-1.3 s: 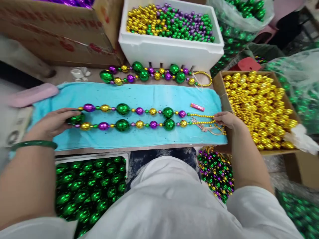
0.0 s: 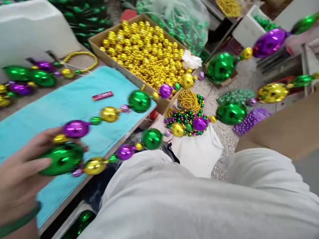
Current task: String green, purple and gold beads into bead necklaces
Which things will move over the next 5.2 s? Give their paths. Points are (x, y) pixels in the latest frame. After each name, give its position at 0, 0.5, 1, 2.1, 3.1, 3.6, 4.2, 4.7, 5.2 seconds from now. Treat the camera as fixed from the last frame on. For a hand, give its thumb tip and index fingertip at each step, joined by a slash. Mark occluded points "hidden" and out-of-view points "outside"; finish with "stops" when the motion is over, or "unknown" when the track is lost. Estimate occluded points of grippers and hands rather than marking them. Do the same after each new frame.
green, purple and gold bead necklace: hidden (229, 116) (191, 112) hidden hidden hidden hidden hidden hidden
long thin beading needle: hidden (88, 117) (88, 117) (88, 117) (88, 117) (88, 117) (97, 115) (81, 116) (97, 110)
thin white thread: hidden (102, 121) (102, 121) (119, 126) (116, 126) (114, 126) (104, 109) (96, 111) (94, 100)

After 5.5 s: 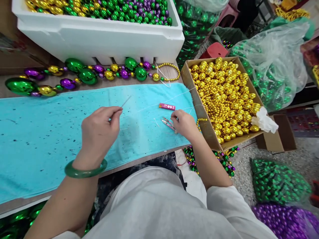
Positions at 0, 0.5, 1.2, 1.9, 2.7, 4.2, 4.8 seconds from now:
long thin beading needle: (124, 104) (116, 114) (79, 111) (109, 117) (121, 118) (121, 118) (123, 120)
thin white thread: (155, 108) (131, 117) (136, 113) (122, 120) (106, 116) (109, 116) (116, 116)
left hand: (120, 112)/(123, 111) (116, 112)/(119, 110) (81, 114)/(86, 111) (107, 120)/(114, 118) (117, 124)/(123, 120) stops
right hand: (173, 118)/(171, 119) (125, 126)/(123, 121) (135, 122)/(134, 123) (127, 117)/(130, 119) (118, 119)/(120, 120) (118, 118)/(121, 120) (116, 115)/(120, 116)

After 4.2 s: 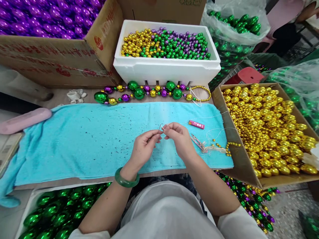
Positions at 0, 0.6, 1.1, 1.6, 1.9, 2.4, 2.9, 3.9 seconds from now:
long thin beading needle: (159, 129) (161, 131) (160, 131) (179, 122) (176, 124) (172, 126) (168, 129) (168, 129)
thin white thread: (163, 129) (163, 129) (194, 118) (232, 131) (229, 122) (224, 137) stops
left hand: (160, 135)/(162, 133) (159, 136)/(164, 133) (157, 136)/(161, 132) (174, 130)/(182, 121) unknown
right hand: (165, 131)/(165, 132) (163, 128)/(163, 129) (222, 105)/(219, 110) outside outside (270, 115)/(272, 115) (260, 163)/(265, 151) (311, 151)/(287, 151)

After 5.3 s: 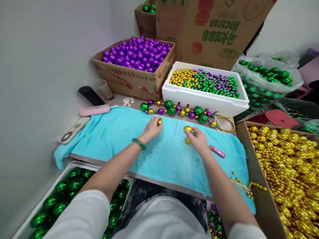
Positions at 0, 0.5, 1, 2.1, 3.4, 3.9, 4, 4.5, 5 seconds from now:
handful of large gold beads: (188, 134) (162, 123) stops
handful of large green beads: hidden hidden hidden (107, 207) (110, 209) (109, 209) (111, 210) (107, 215) (115, 208)
left hand: (160, 124)/(163, 119) (155, 118)/(156, 114) (70, 167)/(73, 161) (110, 216)/(106, 209) (88, 210)/(104, 199) (89, 206)/(103, 198) (91, 206)/(104, 198) (86, 212)/(95, 205) (96, 207)/(106, 198)
right hand: (185, 129)/(187, 130) (161, 118)/(164, 115) (152, 130)/(147, 126) (107, 208)/(111, 192) (106, 194)/(109, 197) (106, 195)/(113, 191) (107, 196)/(115, 189) (103, 196)/(108, 192) (113, 193)/(117, 188)

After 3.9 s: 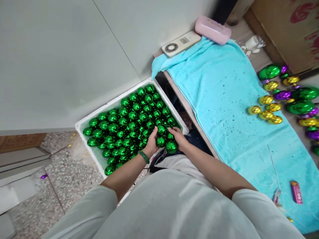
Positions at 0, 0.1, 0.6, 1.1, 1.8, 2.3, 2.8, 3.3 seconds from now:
handful of large green beads: (165, 138) (166, 139) (169, 144) (175, 145) (173, 142) (251, 102) (262, 88) (261, 87)
left hand: (157, 125)/(164, 127) (158, 127)/(164, 128) (162, 132)/(163, 129) (169, 135)/(170, 131) (159, 130)/(167, 133) (246, 109)/(239, 91) (257, 92)/(257, 80) (261, 75)/(255, 68)
right hand: (168, 128)/(169, 127) (167, 128)/(169, 127) (171, 129)/(170, 127) (178, 134)/(176, 130) (187, 130)/(181, 132) (285, 91)/(267, 92) (271, 83)/(282, 79) (234, 127)/(244, 117)

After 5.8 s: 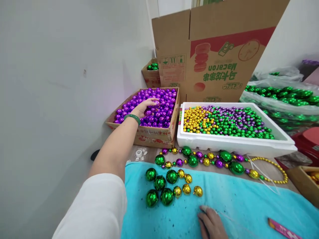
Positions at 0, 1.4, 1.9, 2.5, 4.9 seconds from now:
single large purple bead: hidden hidden hidden (186, 196) (190, 213)
left hand: (157, 104)/(160, 100) (184, 134)/(181, 130) unknown
right hand: (201, 220)/(197, 214) (202, 220)/(198, 217) (202, 221)/(198, 220) (201, 220)/(197, 218) (243, 109)/(236, 113)

